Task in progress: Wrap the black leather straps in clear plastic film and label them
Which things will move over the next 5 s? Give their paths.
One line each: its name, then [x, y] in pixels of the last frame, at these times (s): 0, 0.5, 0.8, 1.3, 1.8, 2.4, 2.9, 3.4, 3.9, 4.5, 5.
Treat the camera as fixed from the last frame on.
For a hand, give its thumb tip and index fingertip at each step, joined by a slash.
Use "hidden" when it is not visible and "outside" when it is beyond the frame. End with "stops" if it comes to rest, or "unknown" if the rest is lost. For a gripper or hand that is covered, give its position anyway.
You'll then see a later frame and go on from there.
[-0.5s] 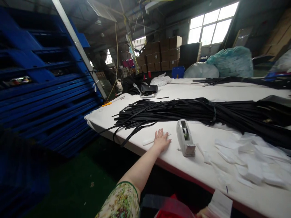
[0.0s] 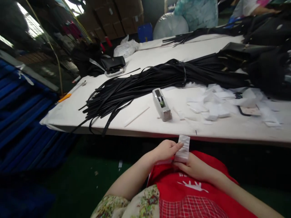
clear plastic film sleeve: [182, 150] [177, 150] [180, 145] [178, 153] [181, 153] [183, 157] [182, 154] [184, 155] [181, 149] [173, 143] [155, 123]
left hand: [184, 143]/[178, 155] [187, 141]/[178, 144] [188, 144]/[181, 146] [187, 143]/[178, 144] [185, 142]/[183, 144] [180, 148]/[180, 148] [177, 147]/[174, 150] [185, 149]/[176, 149] [185, 147]/[180, 149] [175, 149]/[170, 150] [156, 126]/[154, 127]
right hand: [175, 164]/[174, 169] [176, 162]/[173, 165] [179, 152]/[178, 157] [183, 158]/[189, 165] [184, 154]/[181, 159] [188, 155]/[192, 163] [189, 155]/[192, 163] [190, 154]/[193, 162] [190, 149]/[187, 143] [176, 143]/[179, 146] [161, 87]/[162, 89]

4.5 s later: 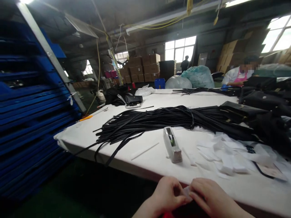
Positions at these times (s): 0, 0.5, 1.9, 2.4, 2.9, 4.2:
clear plastic film sleeve: [187, 194] [164, 163] outside outside outside outside
black leather strap: hidden [173, 126] [269, 217] hidden outside [228, 217]
left hand: [189, 204]/[183, 205] [165, 166]/[163, 168] outside unknown
right hand: [191, 194]/[194, 201] [172, 126]/[173, 128] unknown

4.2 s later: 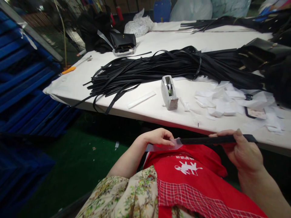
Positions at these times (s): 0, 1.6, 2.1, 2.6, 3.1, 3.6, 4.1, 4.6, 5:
clear plastic film sleeve: [165, 146] hidden [191, 134] [198, 134] [203, 136] [210, 135] [222, 92] [187, 64] [169, 38]
black leather strap: [207, 140] [225, 139] [215, 134] [212, 133] [215, 136] [227, 131] [265, 66] outside hidden
right hand: [235, 129]/[220, 133] [251, 135]/[221, 123] [244, 128]/[224, 114] [213, 127]/[202, 118] [219, 130]/[206, 120] [233, 127]/[217, 119] [262, 70]/[224, 71] unknown

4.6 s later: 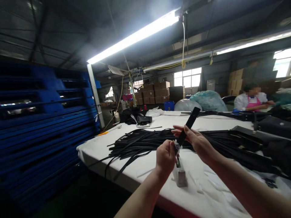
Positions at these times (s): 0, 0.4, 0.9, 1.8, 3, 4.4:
clear plastic film sleeve: [176, 147] [166, 139] [133, 168] [134, 165] [142, 166] outside
black leather strap: [184, 132] [173, 127] [144, 119] [141, 132] [143, 159] outside
left hand: [173, 142]/[175, 151] [163, 134]/[166, 142] [139, 119]/[144, 126] [136, 127]/[141, 132] [143, 129]/[147, 136] outside
right hand: [185, 126]/[174, 127] [175, 114]/[170, 117] [143, 100]/[143, 107] [144, 130]/[144, 131] [140, 162]/[139, 166] [218, 216]/outside

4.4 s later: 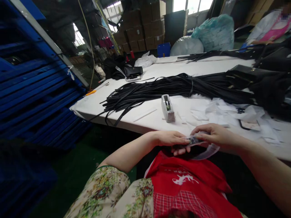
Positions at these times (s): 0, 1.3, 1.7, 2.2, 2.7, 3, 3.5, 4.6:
clear plastic film sleeve: [198, 142] [176, 127] [172, 132] [165, 136] [171, 136] [178, 132] [159, 137] [156, 127]
black leather strap: [193, 141] [176, 127] [171, 132] [165, 136] [171, 136] [178, 132] [159, 137] [156, 127]
left hand: [192, 142]/[189, 153] [174, 136]/[173, 141] [173, 123]/[176, 138] [164, 117]/[169, 119] [168, 128]/[172, 129] [176, 138]/[176, 142] [151, 111]/[162, 119] [147, 103]/[157, 106]
right hand: [194, 137]/[193, 139] [183, 116]/[183, 126] [167, 140]/[163, 132] [162, 159]/[158, 168] [175, 148]/[173, 162] [184, 127]/[186, 138] [154, 155]/[152, 162] [160, 150]/[157, 156]

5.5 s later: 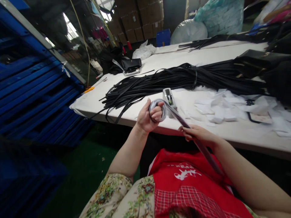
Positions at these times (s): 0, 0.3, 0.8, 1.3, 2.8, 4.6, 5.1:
clear plastic film sleeve: [166, 108] [161, 112] [166, 126] [179, 131] [179, 143] hidden hidden
black leather strap: [166, 108] [161, 112] [166, 126] [178, 131] [179, 143] hidden hidden
left hand: [150, 99]/[162, 103] [143, 91]/[151, 94] [159, 112]/[161, 115] [175, 129]/[176, 142] [178, 133]/[179, 134] unknown
right hand: [182, 129]/[179, 133] [179, 132]/[179, 139] [180, 136]/[185, 147] [186, 131]/[186, 130] [181, 144]/[180, 147] outside outside

